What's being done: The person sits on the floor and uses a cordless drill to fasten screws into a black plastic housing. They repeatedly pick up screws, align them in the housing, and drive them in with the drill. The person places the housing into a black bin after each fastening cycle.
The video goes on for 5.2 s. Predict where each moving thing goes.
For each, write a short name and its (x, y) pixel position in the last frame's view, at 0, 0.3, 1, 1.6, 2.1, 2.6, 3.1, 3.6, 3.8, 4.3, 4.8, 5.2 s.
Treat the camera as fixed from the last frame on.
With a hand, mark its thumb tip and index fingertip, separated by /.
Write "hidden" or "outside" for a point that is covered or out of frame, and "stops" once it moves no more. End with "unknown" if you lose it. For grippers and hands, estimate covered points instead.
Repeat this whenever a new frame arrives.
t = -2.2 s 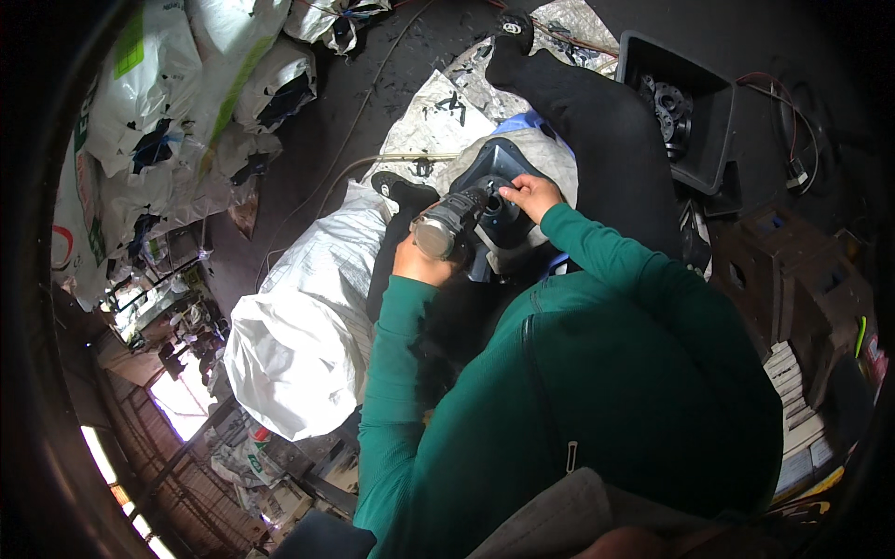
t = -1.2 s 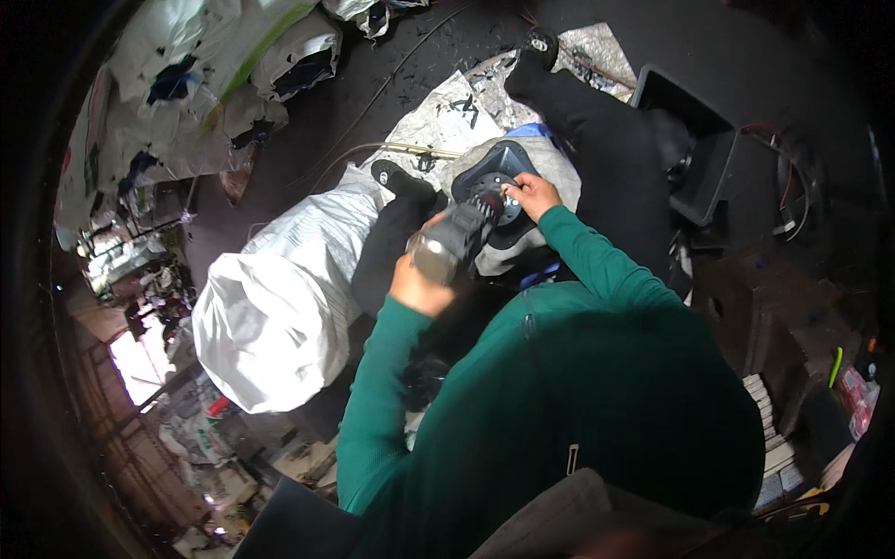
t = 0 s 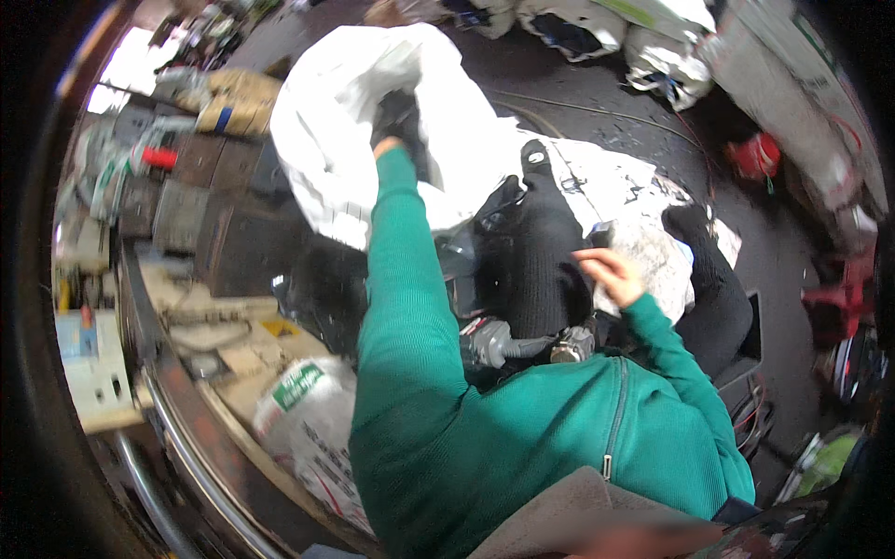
gray cordless drill: (557, 347) (557, 347) (557, 347) (557, 347) (554, 350) (551, 353) (596, 311) (630, 318) (631, 317) (638, 333) (623, 248) (629, 248)
black plastic housing: (399, 123) hidden hidden (295, 36) (637, 259) stops
round black flange with holes: hidden hidden hidden (741, 345) (719, 283) (636, 261) (656, 266) (656, 266) (656, 266) (656, 266) (623, 263) (635, 268)
left hand: (400, 148)/(391, 147) (395, 159)/(384, 145) (422, 191)/(414, 161) (400, 158)/(382, 118) (645, 305)/(655, 284) (517, 376)/(540, 336) (594, 342)/(616, 284) (628, 331)/(648, 308) (627, 331)/(649, 309) (626, 337)/(652, 303) (620, 275)/(627, 244) (622, 271)/(633, 241)
right hand: (591, 269)/(584, 259) (741, 363)/(739, 360) (703, 348)/(706, 356) (736, 346)/(737, 354) (731, 294)/(721, 297) (649, 260)/(646, 270) (677, 297)/(671, 275) (679, 294)/(676, 273) (678, 291)/(674, 273) (668, 287)/(661, 274) (640, 263)/(639, 263) (653, 257)/(648, 256)

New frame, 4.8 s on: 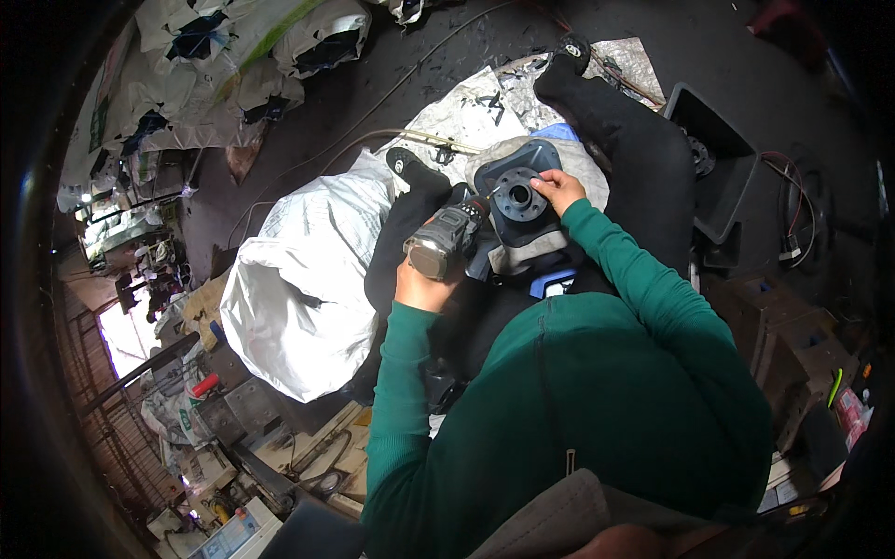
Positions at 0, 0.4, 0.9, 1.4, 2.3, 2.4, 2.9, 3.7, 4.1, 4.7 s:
gray cordless drill: (445, 239) (450, 236) (454, 214) (460, 207) (410, 252) (461, 325) (487, 331) stops
left hand: (461, 264)/(446, 232) (456, 262)/(445, 227) (454, 245)/(445, 211) (448, 237)/(445, 206) (412, 265)/(376, 234) (437, 314)/(403, 280) (472, 346)/(453, 317) stops
right hand: (529, 183)/(536, 177) (517, 182)/(521, 178) (508, 176)/(515, 175) (515, 180)/(524, 174) (519, 185)/(530, 165) (597, 200)/(603, 185) (654, 223)/(651, 226) (643, 222)/(643, 223) (654, 226)/(649, 225) (663, 226)/(654, 223)

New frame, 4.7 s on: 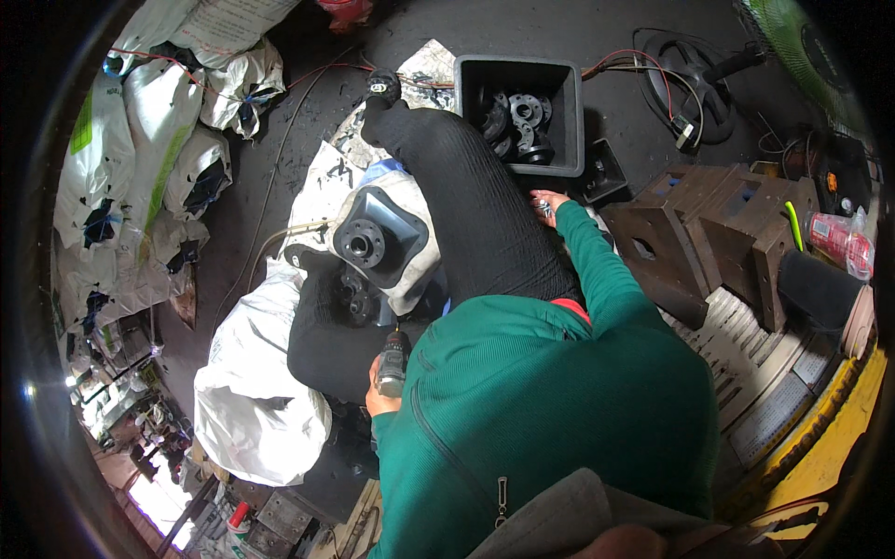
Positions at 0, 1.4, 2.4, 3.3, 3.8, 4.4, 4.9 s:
gray cordless drill: (392, 365) (350, 377) (353, 351) (334, 346) (321, 275) (311, 229) (329, 257)
handful of silver screws: (544, 208) (546, 185) (388, 266) (423, 265) hidden hidden hidden
left hand: (403, 386)/(384, 369) (377, 384)/(366, 366) (372, 359)/(348, 332) (354, 351)/(330, 325) (333, 300)/(316, 275) (315, 265)/(312, 247) (331, 286)/(323, 261)
right hand: (537, 191)/(530, 192) (542, 165)/(519, 166) (376, 232)/(365, 241) (397, 238)/(391, 249) (381, 227)/(392, 230) stops

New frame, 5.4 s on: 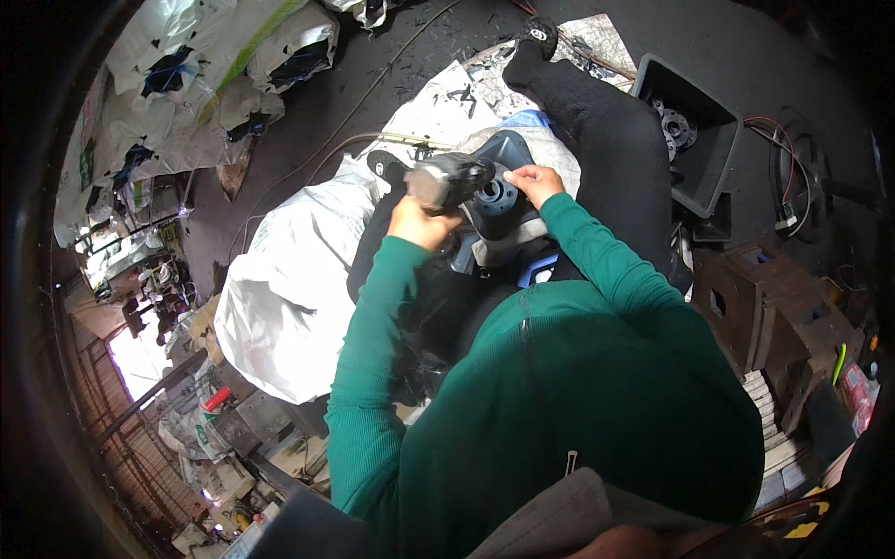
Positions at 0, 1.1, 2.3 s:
gray cordless drill: (446, 182) (432, 280) (442, 271)
left hand: (455, 218)/(444, 194) (454, 309)/(430, 266) (462, 302)/(444, 270)
right hand: (504, 178)/(512, 180) (512, 198)/(489, 189) (503, 196)/(512, 199)

